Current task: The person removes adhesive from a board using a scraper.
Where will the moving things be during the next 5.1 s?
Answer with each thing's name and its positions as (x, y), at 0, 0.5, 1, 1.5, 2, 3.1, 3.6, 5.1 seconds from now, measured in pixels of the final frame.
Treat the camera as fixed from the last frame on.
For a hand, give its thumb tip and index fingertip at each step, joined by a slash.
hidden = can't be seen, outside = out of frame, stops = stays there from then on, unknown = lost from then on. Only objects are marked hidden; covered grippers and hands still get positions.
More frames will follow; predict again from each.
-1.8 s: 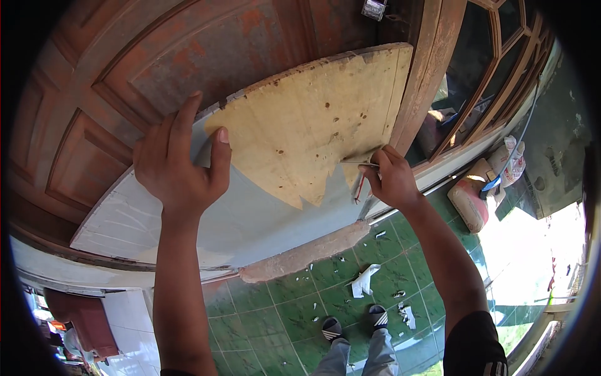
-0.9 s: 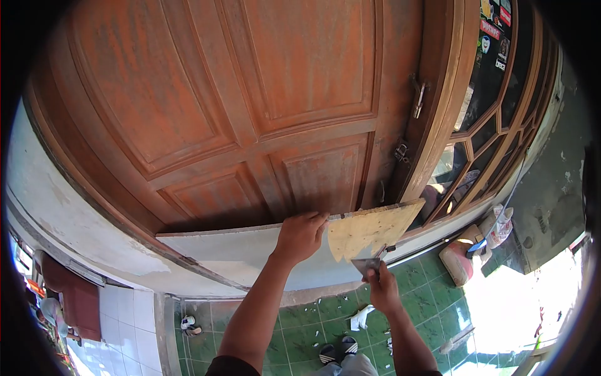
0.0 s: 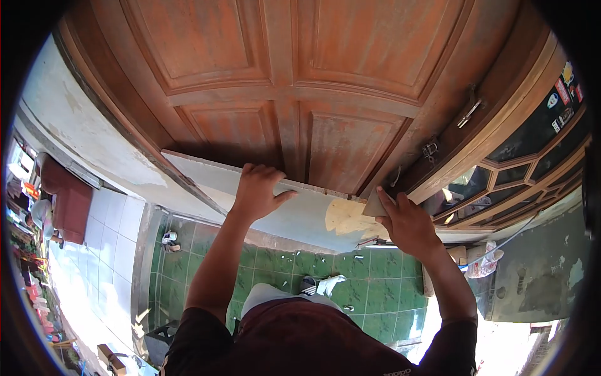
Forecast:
metal scraper with wooden handle: (378, 206) (368, 206) (345, 201) (357, 202) (329, 197) (327, 193) (297, 186) (252, 173)
curled strip of grey adhesive: hidden hidden hidden hidden hidden hidden (292, 187) (232, 169)
left hand: (295, 196)/(283, 181) (289, 198)/(274, 185) (289, 200)/(276, 187) (273, 195)/(260, 182) (258, 191)/(245, 179) (241, 186)/(230, 173) (221, 181)/(211, 168) (201, 175)/(189, 164)
right hand: (378, 223)/(380, 190) (369, 216)/(367, 192) (350, 214)/(350, 189) (350, 213)/(350, 189) (335, 212)/(335, 187) (320, 205)/(321, 180) (296, 200)/(300, 176) (248, 184)/(252, 161)

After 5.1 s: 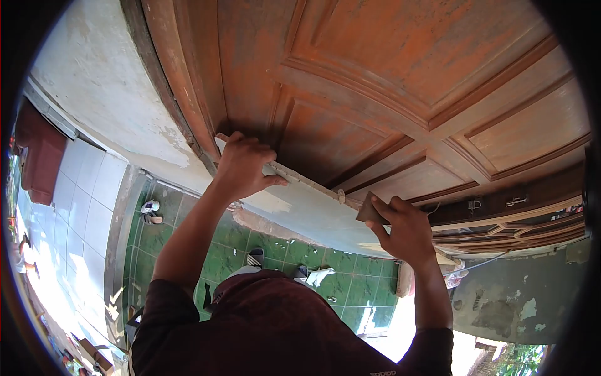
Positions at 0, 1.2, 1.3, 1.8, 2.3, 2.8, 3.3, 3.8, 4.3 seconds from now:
metal scraper with wooden handle: (373, 211) (338, 195) (343, 196) (299, 175) (310, 177) (251, 150) (246, 147) (234, 139) (265, 131)
curled strip of grey adhesive: (341, 196) (319, 187) (320, 185) (285, 167) (289, 170) (220, 163) (209, 156) (212, 170) (222, 177)
left hand: (281, 186)/(264, 166) (265, 173)/(251, 155) (265, 174)/(252, 156) (261, 172)/(252, 153) (233, 161)/(229, 145) (199, 183)/(195, 175) (185, 196)/(181, 188) (197, 181)/(192, 171) (226, 186)/(224, 183)
right hand: (366, 222)/(371, 195) (335, 207)/(341, 181) (335, 205)/(341, 180) (301, 189)/(310, 163) (295, 183)/(304, 160) (256, 163)/(264, 140) (239, 153)/(250, 132) (233, 147)/(243, 125) (261, 142)/(271, 119)

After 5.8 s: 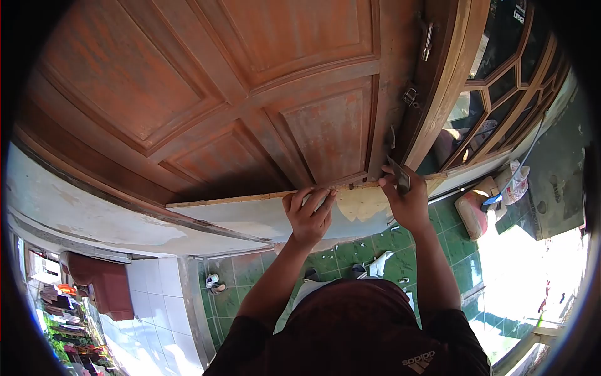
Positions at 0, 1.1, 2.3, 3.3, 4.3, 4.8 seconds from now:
left hand: (329, 198)/(334, 192) (331, 200)/(332, 195) (303, 293)/(304, 289) (318, 198)/(320, 192) (332, 251)/(334, 246) (278, 298)/(275, 291)

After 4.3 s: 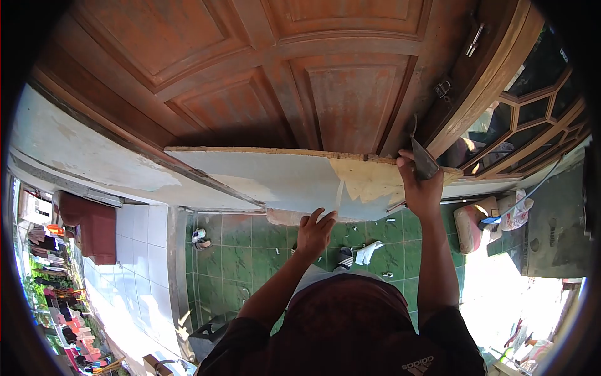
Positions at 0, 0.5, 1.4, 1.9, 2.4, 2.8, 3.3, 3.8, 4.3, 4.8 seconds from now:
metal scraper with wooden handle: (424, 162) (429, 165) (320, 188) (322, 205) (331, 202) (311, 207) (328, 199) (346, 191) (363, 182) (349, 170)
left hand: (327, 227)/(331, 223) (261, 265)/(259, 257) (236, 165)/(236, 156) (259, 154)/(260, 148) (270, 171)/(275, 162) (270, 194)/(272, 189) (226, 213)/(222, 215) (259, 156)/(265, 147) (279, 189)/(276, 189) (286, 150)/(289, 144)
right hand: (400, 159)/(403, 153) (402, 163)/(406, 156) (330, 179)/(327, 163) (327, 206)/(328, 195) (309, 188)/(310, 185) (300, 206)/(311, 197) (342, 175)/(348, 173) (353, 172)/(350, 171) (332, 175)/(351, 169) (326, 155)/(336, 159)

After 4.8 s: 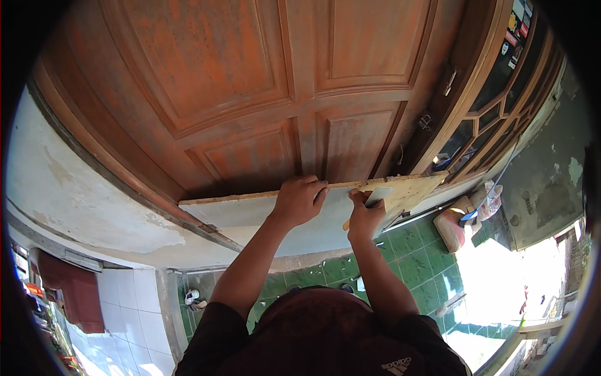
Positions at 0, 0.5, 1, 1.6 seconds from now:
metal scraper with wooden handle: (375, 198) (372, 213) (380, 262) (383, 280)
right hand: (354, 190)/(362, 192) (357, 205)/(360, 207) (369, 260)/(370, 262) (382, 287)/(387, 283)

